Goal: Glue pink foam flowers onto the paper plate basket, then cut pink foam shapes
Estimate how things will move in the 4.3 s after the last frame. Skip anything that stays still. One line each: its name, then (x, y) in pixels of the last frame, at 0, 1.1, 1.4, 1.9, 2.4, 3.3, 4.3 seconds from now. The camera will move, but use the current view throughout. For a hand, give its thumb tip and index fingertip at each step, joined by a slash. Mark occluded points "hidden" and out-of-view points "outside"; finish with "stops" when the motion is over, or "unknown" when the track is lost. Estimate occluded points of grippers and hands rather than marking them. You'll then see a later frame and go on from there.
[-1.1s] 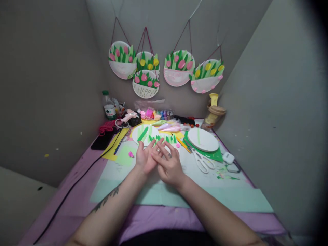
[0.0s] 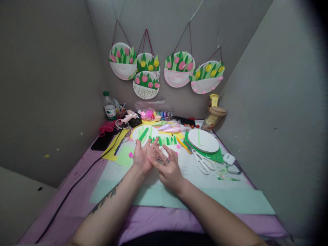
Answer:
small pink foam clay ball: hidden (150, 156) (153, 159) (154, 150) stops
left hand: (139, 140)/(153, 137) (141, 140)/(154, 137) (143, 141)/(157, 139) (137, 137)/(137, 135) (142, 154)/(146, 152) (143, 154)/(149, 149) (141, 153)/(148, 148)
right hand: (159, 163)/(148, 157) (160, 158)/(154, 153) (155, 160)/(152, 157) (156, 155)/(154, 154) (149, 155)/(146, 154) (153, 159)/(151, 158) (154, 158)/(151, 158)

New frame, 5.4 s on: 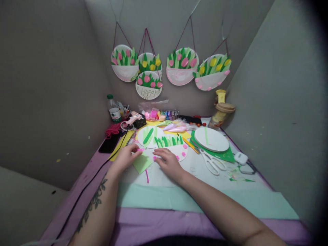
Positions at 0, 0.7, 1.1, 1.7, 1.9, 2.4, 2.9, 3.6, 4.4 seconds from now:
light green paper square: (142, 163) (148, 164) (142, 162) (127, 157) stops
pink foam clay scrap: (140, 150) hidden hidden hidden hidden hidden hidden hidden (133, 159)
left hand: (142, 151)/(140, 153) (150, 166)/(150, 162) (138, 158)/(137, 152) (153, 152)/(154, 151) (158, 155)/(156, 155) (158, 155)/(156, 155) (156, 154)/(153, 154) (153, 153)/(149, 153) (160, 154)/(162, 159)
right hand: (156, 159)/(151, 154) (164, 150)/(162, 150) (163, 152)/(161, 151) (159, 155)/(159, 149) (160, 155)/(158, 151) (158, 155)/(157, 156) (161, 153)/(161, 155) (166, 149)/(164, 150) (161, 154)/(158, 148)

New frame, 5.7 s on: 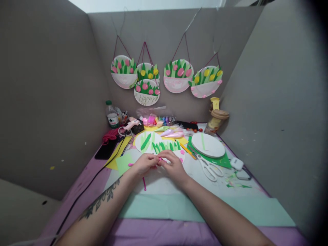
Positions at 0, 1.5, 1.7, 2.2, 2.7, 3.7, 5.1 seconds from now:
bright pink foam clay lump: (159, 159) hidden hidden hidden hidden hidden (149, 166)
left hand: (161, 160)/(159, 164) (137, 146)/(154, 145) (135, 146)/(150, 142) (137, 147)/(151, 145) (137, 145)/(150, 144) (139, 147)/(152, 146) (140, 149)/(155, 148)
right hand: (160, 159)/(157, 157) (148, 174)/(142, 161) (146, 177)/(140, 163) (145, 177)/(141, 161) (146, 175)/(142, 160) (147, 172)/(143, 163) (151, 170)/(145, 164)

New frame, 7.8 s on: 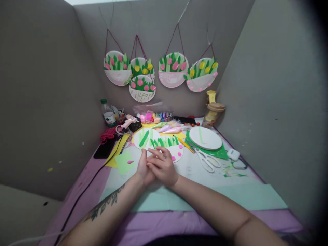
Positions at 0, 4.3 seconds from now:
left hand: (144, 147)/(159, 145) (131, 143)/(140, 133)
right hand: (151, 163)/(147, 162) (128, 163)/(128, 138)

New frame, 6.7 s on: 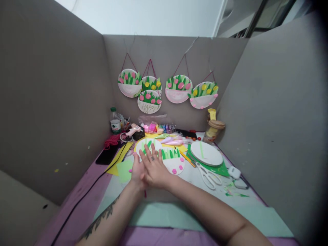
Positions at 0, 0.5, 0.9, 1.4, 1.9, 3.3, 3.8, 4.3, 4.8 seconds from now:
bright pink foam clay lump: hidden hidden hidden (145, 173) (151, 170) stops
right hand: (135, 177)/(138, 151) (135, 167)/(139, 144) unknown

